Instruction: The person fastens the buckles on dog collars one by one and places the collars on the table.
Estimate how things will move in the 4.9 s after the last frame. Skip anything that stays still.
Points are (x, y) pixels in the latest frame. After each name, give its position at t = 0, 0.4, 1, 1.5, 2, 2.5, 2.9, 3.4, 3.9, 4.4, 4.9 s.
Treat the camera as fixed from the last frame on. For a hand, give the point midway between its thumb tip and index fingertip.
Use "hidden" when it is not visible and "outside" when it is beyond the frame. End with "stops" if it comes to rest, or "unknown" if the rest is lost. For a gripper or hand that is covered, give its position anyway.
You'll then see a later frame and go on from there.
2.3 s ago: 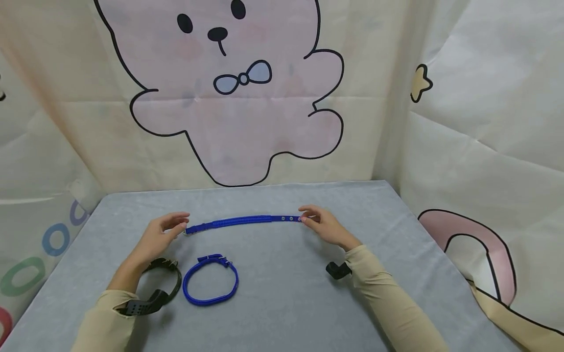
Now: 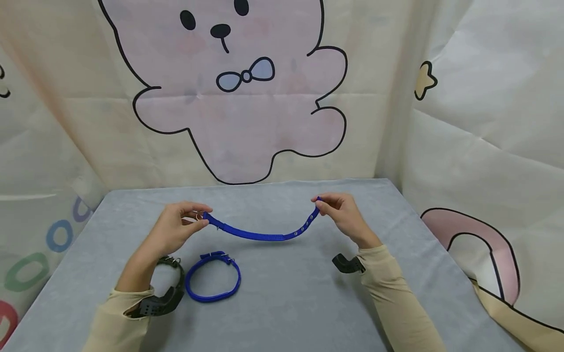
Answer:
blue dog collar: (262, 230) (263, 247) (264, 250) (263, 251) (256, 253) stops
left hand: (211, 218) (224, 221) (234, 223) (231, 219) (231, 222) (240, 224) (243, 224) (249, 227) (253, 231) (255, 232) (260, 236)
right hand: (317, 203) (305, 215) (297, 224) (291, 231) (285, 233) (279, 239) (275, 241) (273, 244) stops

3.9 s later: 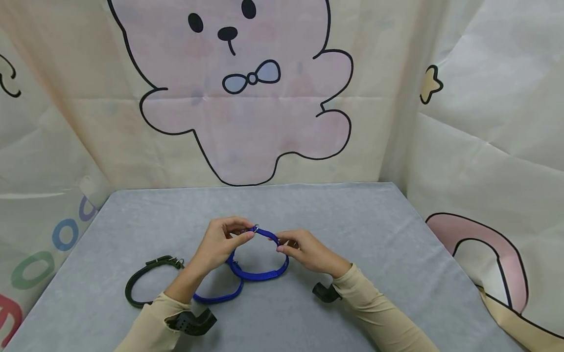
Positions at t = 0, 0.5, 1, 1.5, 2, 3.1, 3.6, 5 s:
left hand: (257, 232) (259, 234) (264, 237) (272, 243) (277, 248) (271, 237) (272, 239) (267, 235)
right hand: (276, 248) (276, 248) (274, 246) (271, 242) (271, 242) (280, 232) (279, 234) (275, 239)

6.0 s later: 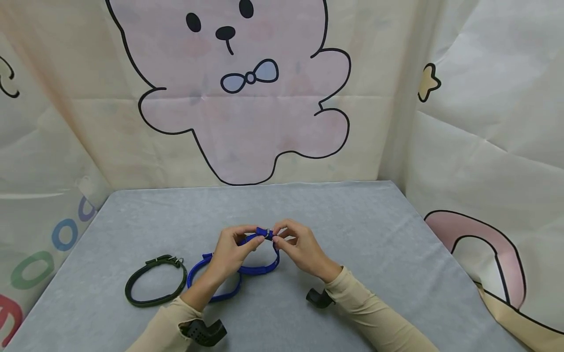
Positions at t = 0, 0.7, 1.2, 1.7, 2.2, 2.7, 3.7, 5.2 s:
left hand: (268, 236) (272, 241) (273, 242) (274, 241) (275, 244) (276, 249) (272, 243) (275, 241)
right hand: (275, 238) (272, 239) (272, 241) (272, 239) (271, 240) (269, 243) (283, 223) (291, 216)

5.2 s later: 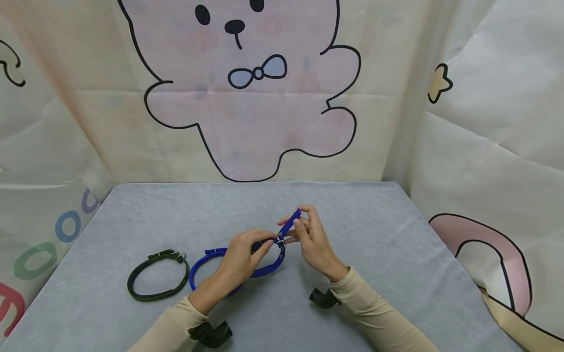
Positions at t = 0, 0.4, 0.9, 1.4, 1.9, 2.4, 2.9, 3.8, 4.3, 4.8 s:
right hand: (297, 215) (286, 223) (280, 231) (280, 230) (281, 230) (282, 232) (281, 235) (283, 236) (285, 236) (286, 230)

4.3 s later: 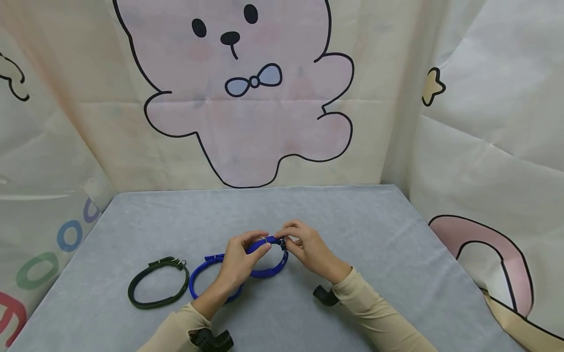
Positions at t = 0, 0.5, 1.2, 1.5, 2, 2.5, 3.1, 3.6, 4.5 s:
blue dog collar: (266, 256) (265, 256) (264, 255) (263, 254) (264, 256) (269, 249) (273, 247) (272, 249) (271, 263)
left hand: (274, 241) (273, 244) (272, 239) (273, 240) (273, 238) (267, 231) (264, 235) (262, 237) (260, 253)
right hand: (283, 240) (283, 234) (280, 235) (278, 239) (276, 243) (282, 232) (288, 228) (287, 232) (286, 249)

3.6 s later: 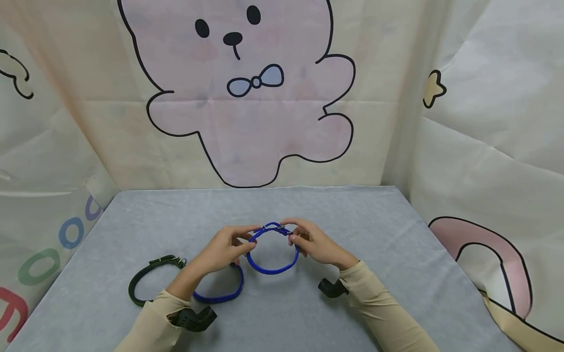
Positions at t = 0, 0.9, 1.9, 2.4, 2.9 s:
blue dog collar: (272, 248) (271, 262) (270, 273) stops
left hand: (263, 237) (260, 252) (260, 263) stops
right hand: (287, 232) (286, 249) (285, 262) stops

